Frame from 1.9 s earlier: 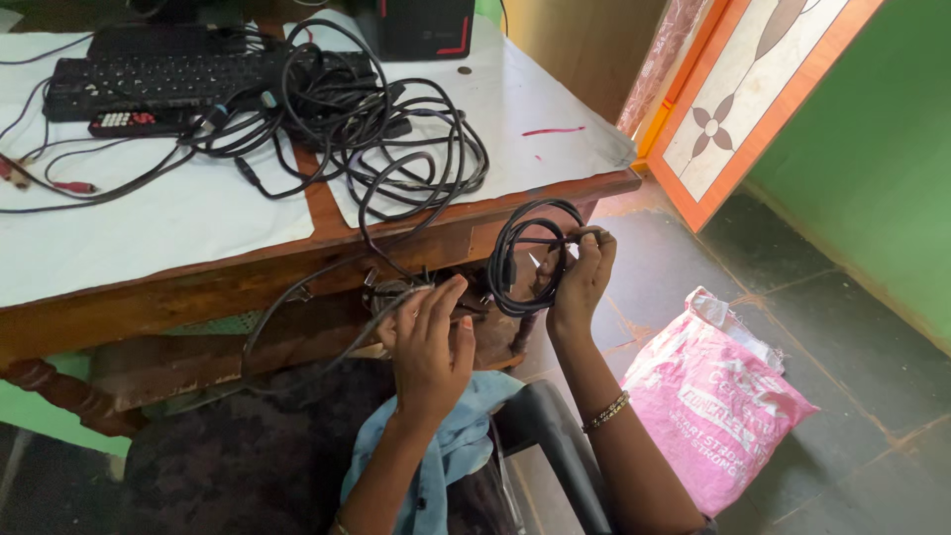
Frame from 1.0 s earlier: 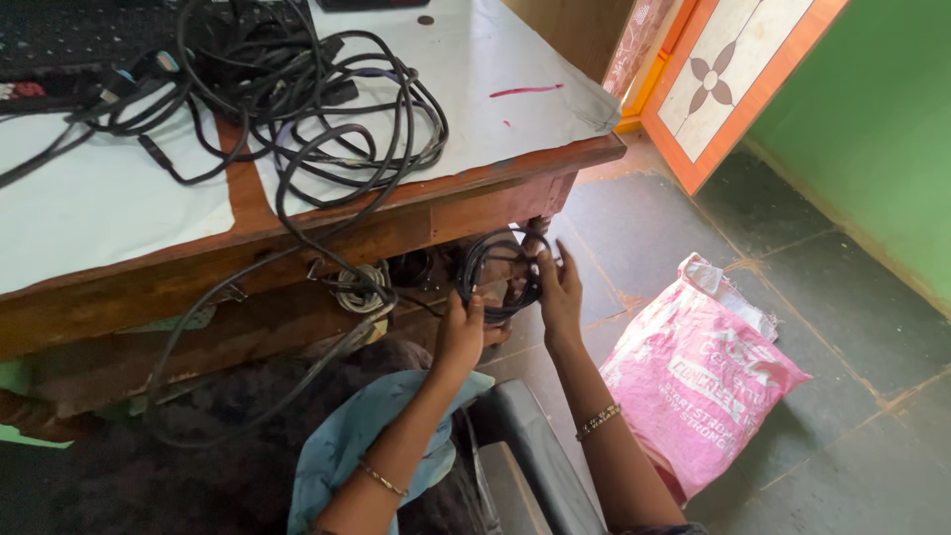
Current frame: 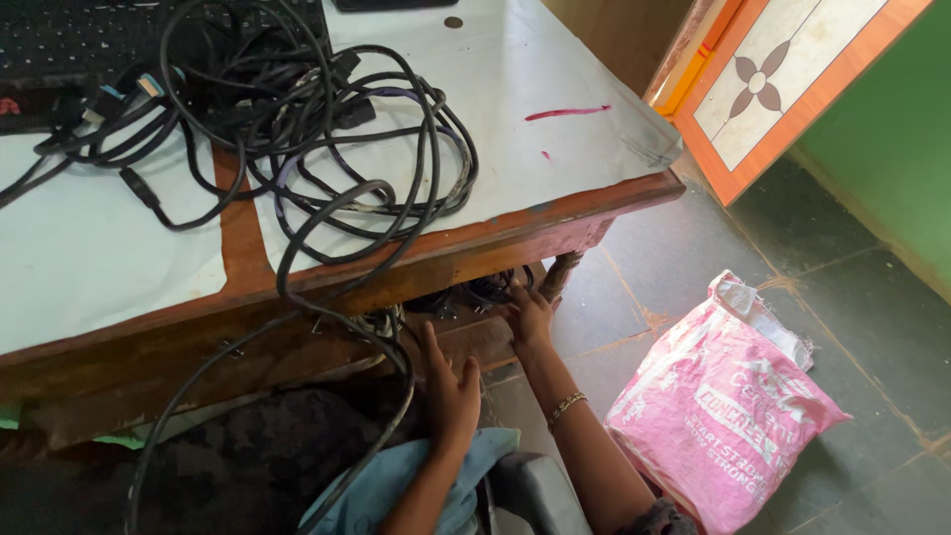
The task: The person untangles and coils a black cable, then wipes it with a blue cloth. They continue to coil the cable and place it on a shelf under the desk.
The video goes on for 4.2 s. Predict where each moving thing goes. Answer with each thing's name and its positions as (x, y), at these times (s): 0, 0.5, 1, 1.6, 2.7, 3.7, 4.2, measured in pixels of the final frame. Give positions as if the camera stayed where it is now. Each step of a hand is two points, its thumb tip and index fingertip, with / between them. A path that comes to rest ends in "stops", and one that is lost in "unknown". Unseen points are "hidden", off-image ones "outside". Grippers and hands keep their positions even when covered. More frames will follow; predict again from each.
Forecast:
small coiled black cable: (502, 285) (499, 290) (479, 311) stops
long thick black cable: (334, 245) (334, 245) (352, 240) (318, 324) (359, 277) (410, 297) (383, 357)
left hand: (473, 357)/(425, 321) (472, 362)/(426, 327) (472, 359)/(432, 316) (413, 395)/(369, 348) (359, 335)/(286, 306) (271, 386)/(298, 383) (301, 425)/(282, 363)
right hand: (516, 282)/(516, 281) (527, 286)/(518, 292) (540, 294)/(524, 275) (393, 431)/(393, 411) (583, 349)/(525, 365) (697, 270)/(645, 259) (704, 274)/(733, 228)

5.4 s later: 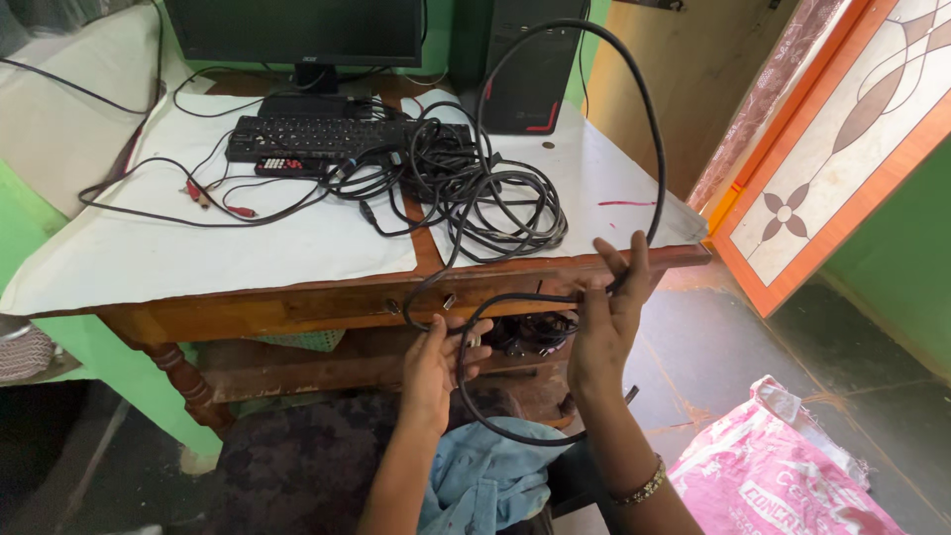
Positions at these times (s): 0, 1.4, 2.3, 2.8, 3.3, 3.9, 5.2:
long thick black cable: (513, 260) (517, 244) (504, 245) (519, 234) (524, 243) (524, 241) (535, 232)
left hand: (433, 319)/(458, 324) (507, 259)/(472, 212) (478, 331)/(500, 308) (498, 257)/(498, 241) (513, 269)/(498, 260) (480, 231)/(473, 218) (430, 216)/(449, 198)
right hand: (595, 277)/(640, 237) (564, 302)/(587, 232) (490, 285)/(535, 215) (517, 286)/(543, 217) (518, 279)/(549, 226) (507, 287)/(513, 254) (554, 281)/(556, 234)

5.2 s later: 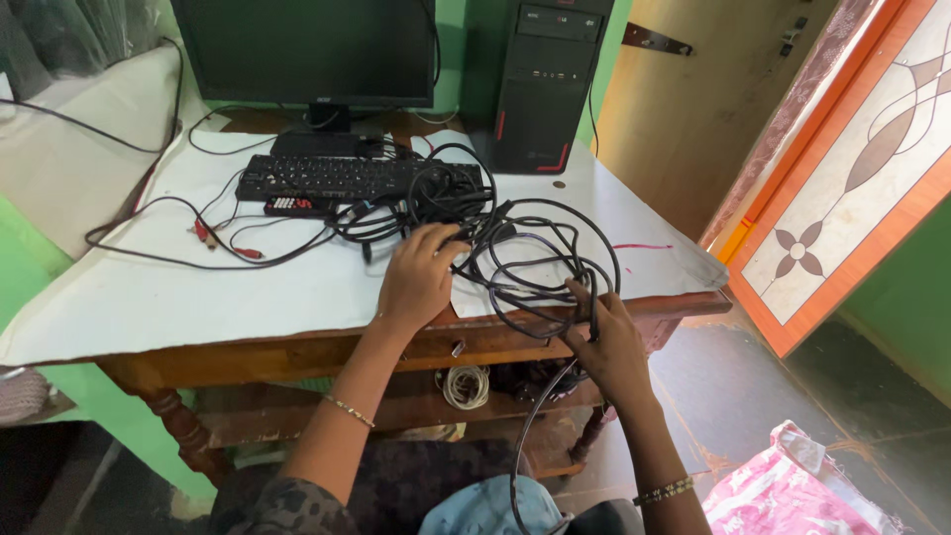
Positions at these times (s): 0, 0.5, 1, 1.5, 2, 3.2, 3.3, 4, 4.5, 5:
long thick black cable: (550, 282) (532, 260) (559, 245) (619, 237) (600, 263) (577, 301) (573, 304) (505, 345) (477, 384) (485, 397)
left hand: (443, 264)/(463, 247) (430, 211)/(428, 180) (449, 257)/(442, 196) (461, 251)/(464, 236) (570, 305)/(541, 253) (533, 354)/(484, 275) (541, 356)/(506, 274) (482, 375)/(476, 332) (417, 388)/(416, 344) (430, 410)/(463, 387)
right hand: (569, 333)/(571, 285) (532, 315)/(544, 287) (583, 270)/(598, 260) (639, 282)/(632, 271) (655, 307)/(624, 311) (605, 333)/(597, 298) (602, 331)/(595, 301) (587, 333)/(595, 299) (578, 369)/(568, 342) (624, 326)/(627, 315)

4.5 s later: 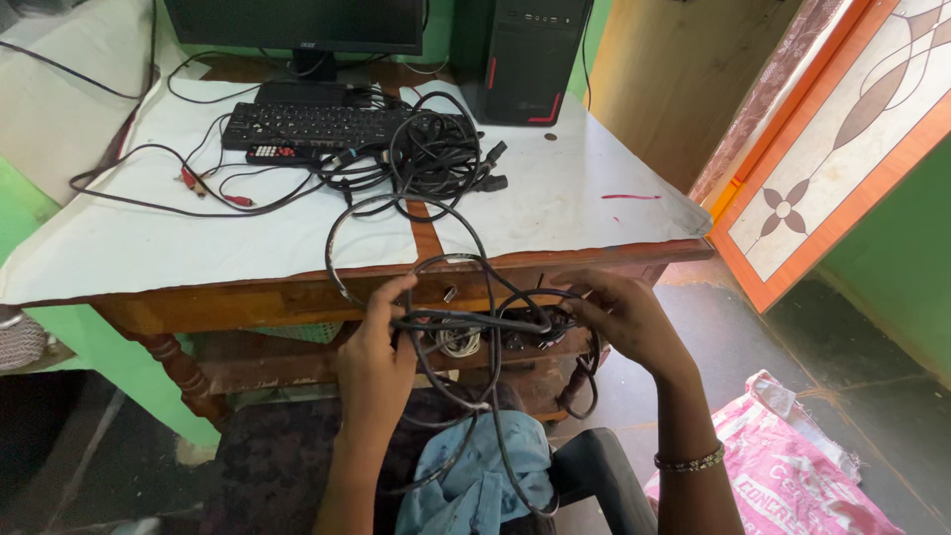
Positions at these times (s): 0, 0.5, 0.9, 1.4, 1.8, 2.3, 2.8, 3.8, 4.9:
long thick black cable: (468, 320) (475, 331) (490, 355) (489, 369) (468, 389) (434, 388) (434, 394) (427, 341) (365, 377)
blue cloth: (478, 473) (478, 473) (478, 473) (478, 473) (478, 473) (478, 473) (478, 473) (517, 417) (477, 400)
left hand: (410, 324)/(408, 282) (423, 343)/(455, 319) (430, 365)/(455, 299) (478, 354)/(490, 326) (438, 316)/(420, 259) (437, 342)/(419, 336) (420, 331)/(399, 342) (415, 327)/(409, 321) (466, 371)/(473, 358)
right hand: (565, 305)/(556, 280) (610, 265)/(613, 254) (609, 260)/(615, 239) (569, 280)/(570, 265) (539, 300)/(528, 264) (518, 311)/(510, 276) (525, 427)/(523, 394) (559, 369)/(552, 352) (477, 399)/(480, 326)

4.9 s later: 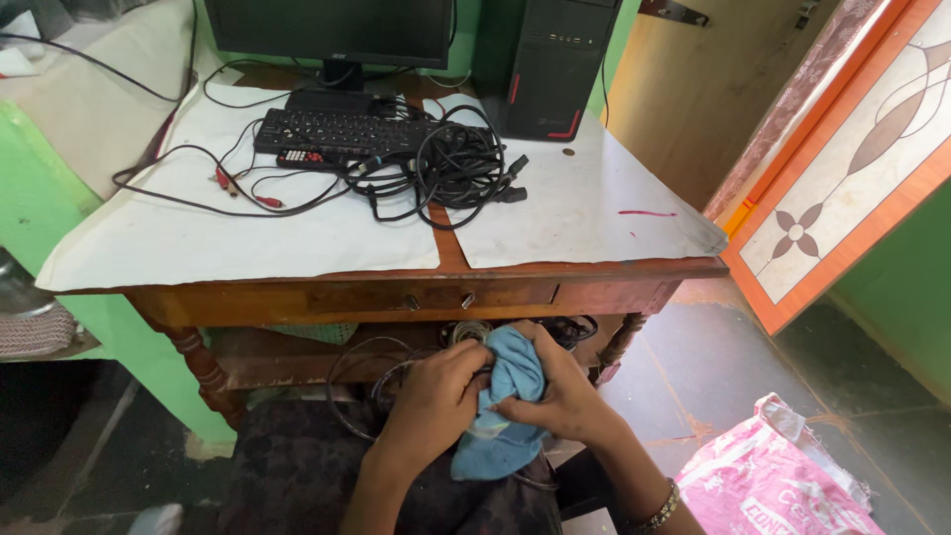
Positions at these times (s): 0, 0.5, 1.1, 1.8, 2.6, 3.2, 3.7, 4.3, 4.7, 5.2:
long thick black cable: (389, 379) (391, 381) (383, 376) (466, 349) (391, 378) (469, 345) (473, 384) (488, 441) (513, 362) (480, 335)
blue cloth: (502, 404) (514, 412) (519, 385) (531, 364) (520, 371) (532, 364) (570, 360) (530, 369) (548, 366) (533, 378)
left hand: (486, 378)/(493, 365) (490, 378)/(500, 361) (494, 360)/(493, 349) (443, 355)/(450, 343) (486, 350)/(489, 346) (443, 336)/(442, 339) (413, 334)/(427, 346) (510, 368)/(502, 366) (517, 357)/(514, 382) (472, 341)/(474, 369)
right hand: (496, 406)/(501, 335) (509, 398)/(513, 345) (520, 352)/(542, 314) (544, 327)/(564, 295) (530, 346)/(548, 310) (532, 336)/(558, 303) (591, 331)/(600, 296) (547, 356)/(541, 321) (561, 333)/(580, 301) (543, 334)/(555, 313)

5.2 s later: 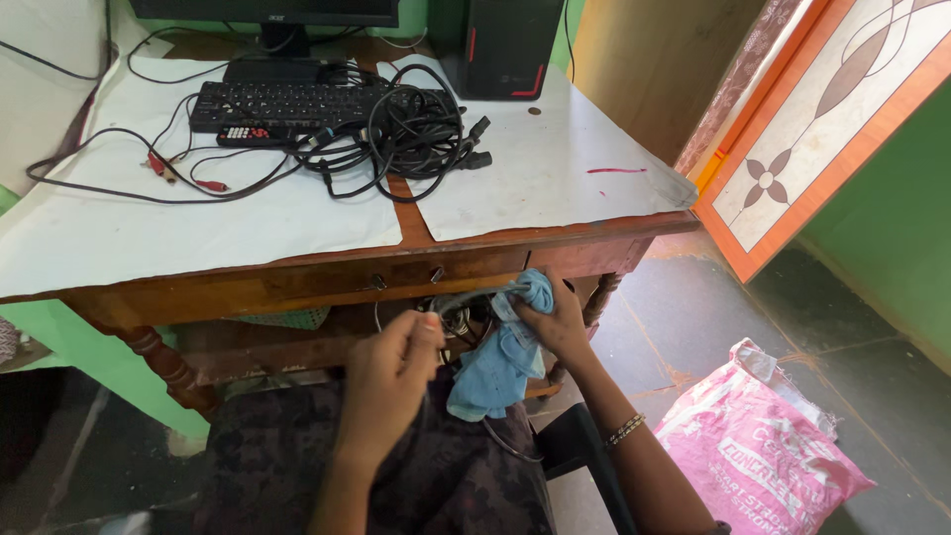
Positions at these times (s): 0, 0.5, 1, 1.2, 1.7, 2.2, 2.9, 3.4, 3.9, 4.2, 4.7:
long thick black cable: (446, 309) (444, 322) (462, 338) (461, 321) (421, 303) (453, 332) (455, 320) (402, 304) (445, 313) (449, 291) (455, 300)
blue cloth: (501, 349) (500, 357) (485, 366) (493, 358) (494, 356) (504, 360) (485, 367) (489, 384) (506, 379) (524, 375) (510, 365)
left hand: (433, 318)/(438, 346) (431, 326)/(427, 321) (455, 326)/(455, 333) (444, 323)/(447, 326) (371, 304)/(380, 314) (431, 328)/(429, 326) (436, 333)/(444, 323) (342, 304)/(353, 310) (423, 315)/(419, 277) (482, 341)/(469, 330) (457, 331)/(446, 328)
right hand: (513, 302)/(524, 280) (504, 315)/(516, 278) (489, 339)/(497, 300) (492, 332)/(506, 291) (498, 311)/(508, 282) (496, 322)/(507, 283) (478, 330)/(494, 296) (473, 343)/(479, 305) (491, 345)/(491, 306) (487, 340)/(503, 297) (491, 326)/(502, 287)

